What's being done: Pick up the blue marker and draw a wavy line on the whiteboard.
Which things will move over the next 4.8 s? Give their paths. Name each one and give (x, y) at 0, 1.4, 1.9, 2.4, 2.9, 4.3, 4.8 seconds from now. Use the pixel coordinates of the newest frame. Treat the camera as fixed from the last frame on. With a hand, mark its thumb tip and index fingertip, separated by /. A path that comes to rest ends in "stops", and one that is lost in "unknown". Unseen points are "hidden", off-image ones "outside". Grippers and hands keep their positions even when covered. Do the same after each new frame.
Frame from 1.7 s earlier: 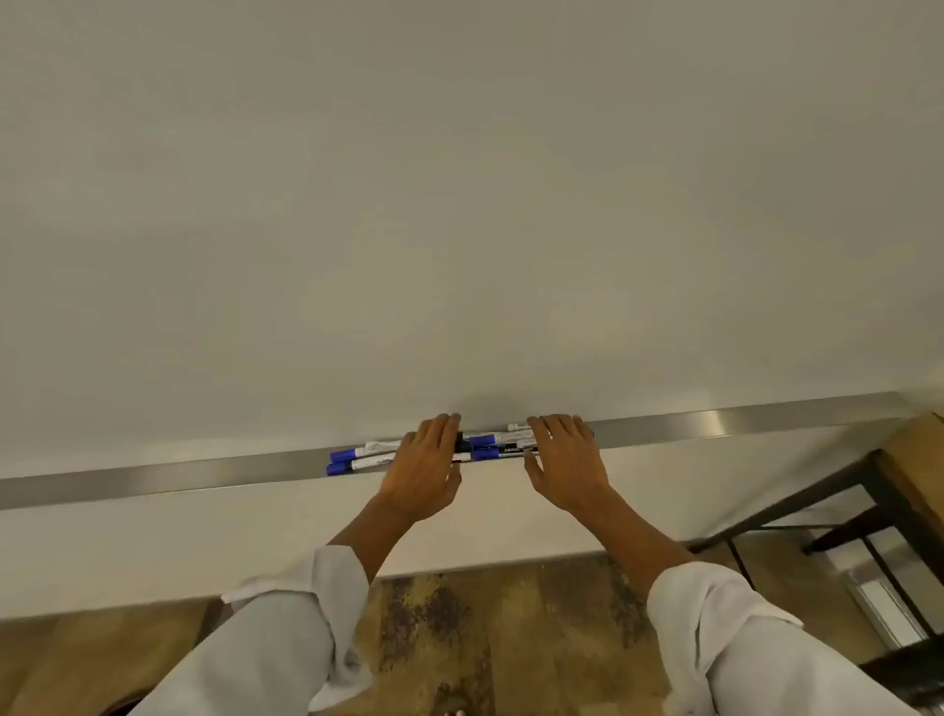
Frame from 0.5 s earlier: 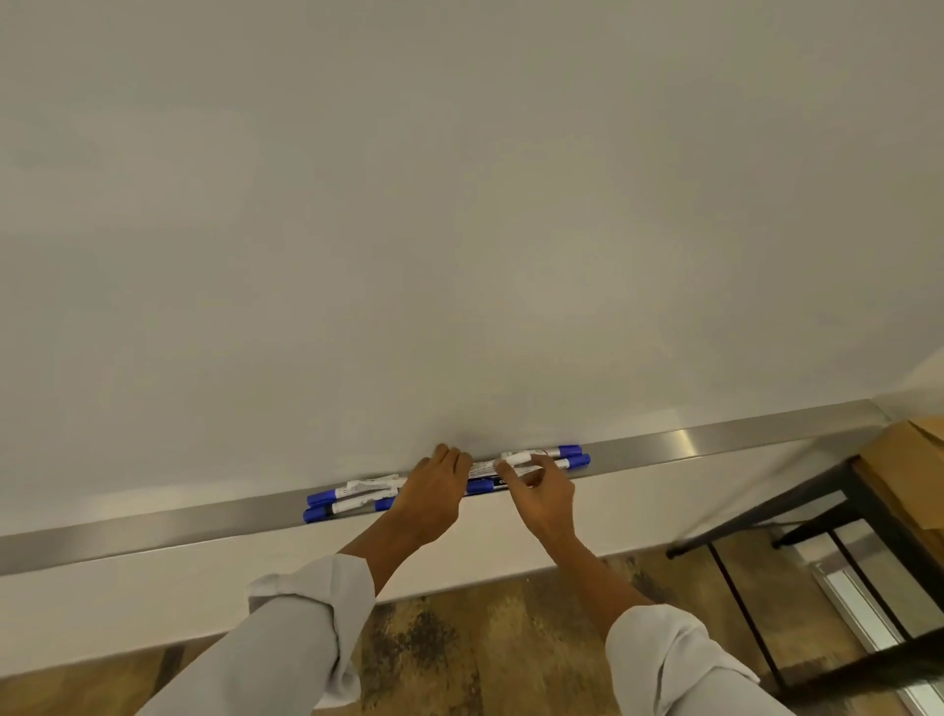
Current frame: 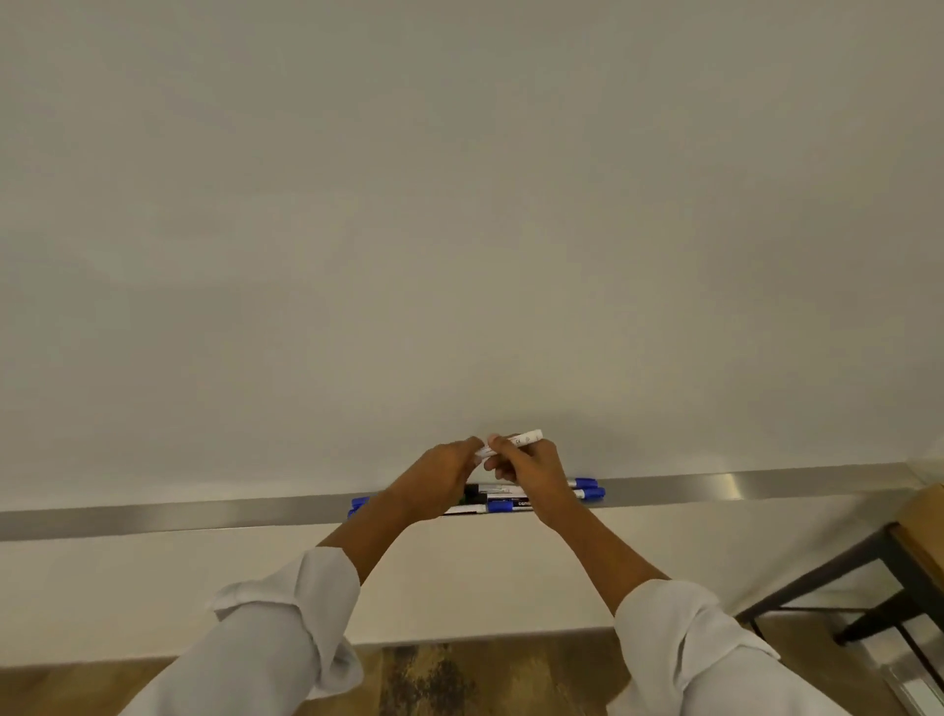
blue-capped white marker: (506, 444) outside outside (354, 53) (391, 33) (471, 95) (506, 175)
left hand: (477, 459)/(483, 454) outside outside outside outside (423, 117)/(430, 97) (466, 203)/(470, 190)
right hand: (492, 438)/(487, 448) outside outside (341, 34)/(348, 38) (379, 22)/(380, 18) (458, 93)/(444, 97) (496, 177)/(486, 186)

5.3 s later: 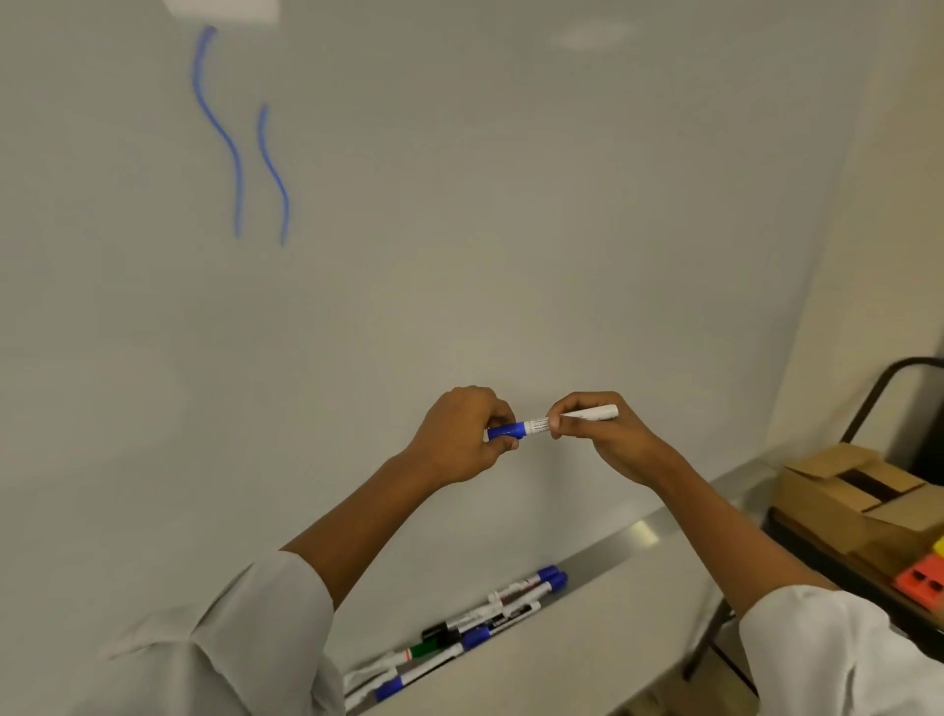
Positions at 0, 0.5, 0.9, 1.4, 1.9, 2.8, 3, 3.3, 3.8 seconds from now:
blue-capped white marker: (550, 422) (615, 500) (625, 537) (623, 547) (611, 553) (619, 549) (619, 549) (619, 549) hidden
blue-capped white marker with grey print: (531, 595) (531, 595) (531, 595) (531, 595) (535, 587) (541, 573) (541, 551) (498, 510) (384, 355)
left hand: (519, 437)/(514, 421) (594, 523)/(582, 513) (611, 553)/(603, 550) (609, 556)/(601, 561) (574, 563)/(566, 561) (523, 597)/(529, 580) (536, 568)/(539, 545) (474, 533)/(470, 500) (340, 370)/(348, 378)
right hand: (552, 421)/(545, 423) (617, 501)/(617, 497) (627, 533)/(630, 537) (625, 546)/(623, 548) (600, 551)/(592, 543) (551, 576)/(547, 556) (532, 570)/(536, 551) (471, 515)/(476, 523) (338, 350)/(336, 364)

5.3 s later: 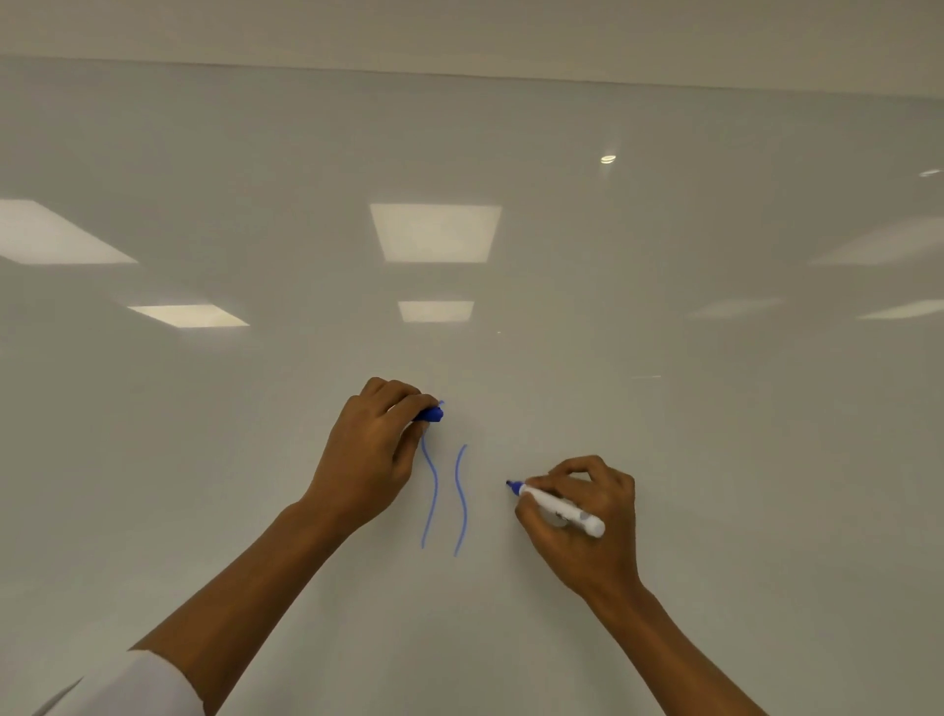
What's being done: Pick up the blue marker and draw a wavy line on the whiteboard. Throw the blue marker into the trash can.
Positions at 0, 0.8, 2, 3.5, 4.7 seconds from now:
blue-capped white marker with grey print: (558, 508) (591, 523) (488, 637) hidden hidden
left hand: (418, 425)/(431, 408) (468, 516)/(481, 497) (418, 658)/(431, 646) unknown
right hand: (524, 496)/(523, 492) (550, 506)/(540, 519) (454, 628)/(436, 637) unknown

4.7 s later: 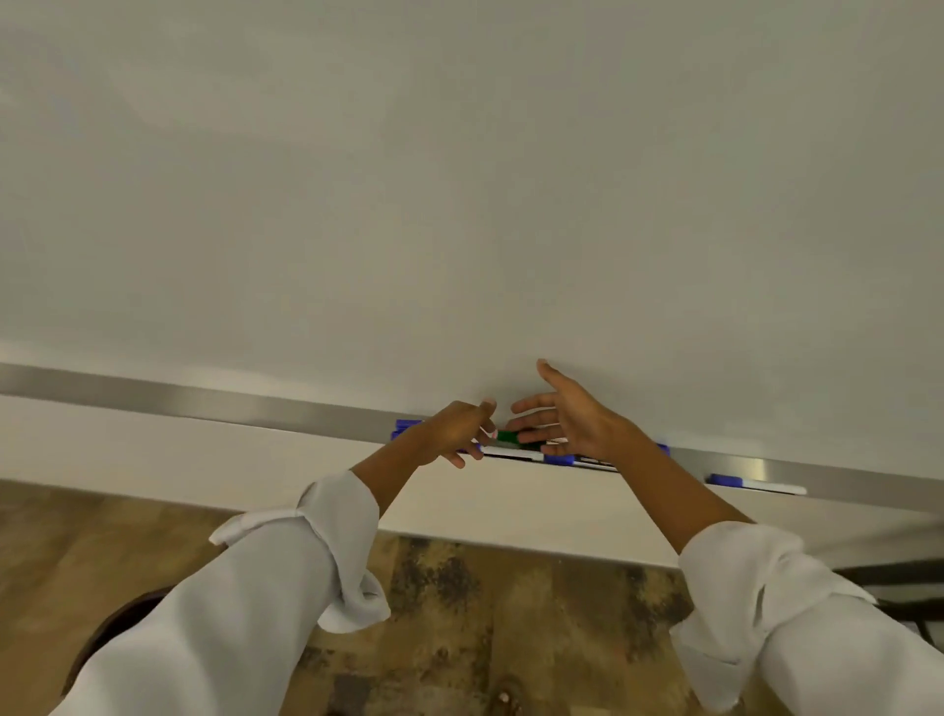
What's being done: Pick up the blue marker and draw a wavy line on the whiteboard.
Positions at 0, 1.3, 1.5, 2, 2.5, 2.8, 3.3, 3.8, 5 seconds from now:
blue-capped white marker with black label: (504, 452) (538, 432) (551, 411) (601, 216) outside hidden outside outside outside
left hand: (494, 404)/(495, 435) (566, 422)/(560, 419) (582, 396)/(583, 389) (536, 228)/(536, 263) outside outside outside outside outside
right hand: (537, 364)/(509, 414) (569, 440)/(558, 433) (546, 421)/(539, 411) (555, 217)/(561, 242) outside outside outside outside outside

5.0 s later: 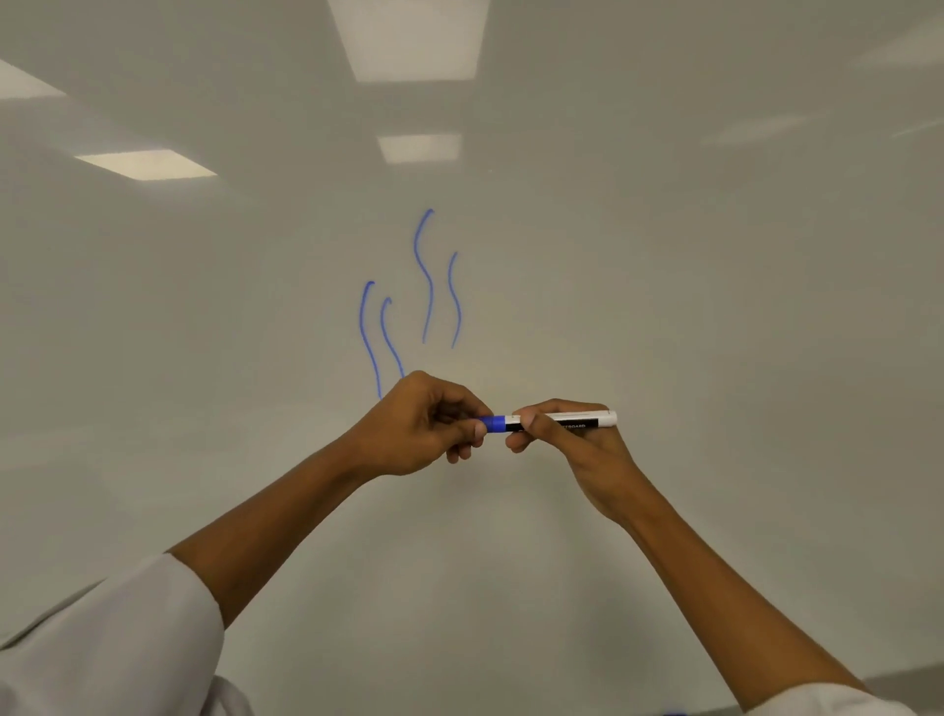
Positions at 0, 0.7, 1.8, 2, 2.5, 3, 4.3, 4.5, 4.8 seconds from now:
blue-capped white marker with black label: (546, 422) (677, 601) (783, 701) (781, 700) (774, 707) (789, 710) (789, 710) hidden hidden
blue-capped white marker with red logo: outside outside outside outside outside outside (526, 554) (491, 507) (500, 418)
left hand: (477, 424)/(489, 423) (625, 616)/(626, 609) outside outside outside outside (488, 566)/(486, 578) (456, 520)/(459, 521) (400, 435)/(407, 413)
right hand: (526, 410)/(514, 417) (681, 601)/(671, 602) outside/(785, 709) outside/(784, 708) outside/(779, 699) outside (492, 554)/(492, 562) (462, 512)/(459, 511) (473, 410)/(470, 410)

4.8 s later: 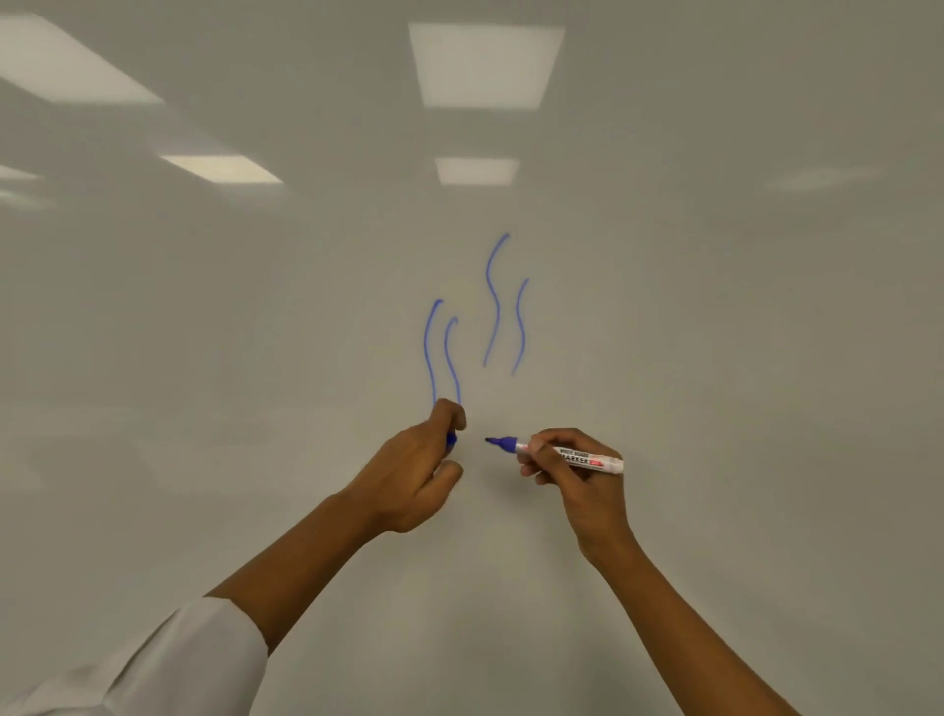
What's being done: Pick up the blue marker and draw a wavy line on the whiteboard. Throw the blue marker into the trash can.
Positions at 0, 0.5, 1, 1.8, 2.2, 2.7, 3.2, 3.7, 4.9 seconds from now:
blue-capped white marker with red logo: (558, 455) (591, 353) (632, 362) (651, 436) (611, 444) (577, 451) (412, 599) outside hidden
left hand: (455, 460)/(464, 438) (474, 338)/(479, 300) (498, 356)/(502, 321) (533, 396)/(543, 386) (535, 435)/(546, 421) (525, 443)/(524, 450) (365, 631)/(359, 625) outside outside
right hand: (532, 443)/(529, 442) (568, 337)/(572, 332) (608, 346)/(611, 341) (625, 424)/(620, 428) (589, 432)/(585, 437) (560, 441)/(548, 443) (415, 583)/(385, 610) outside outside

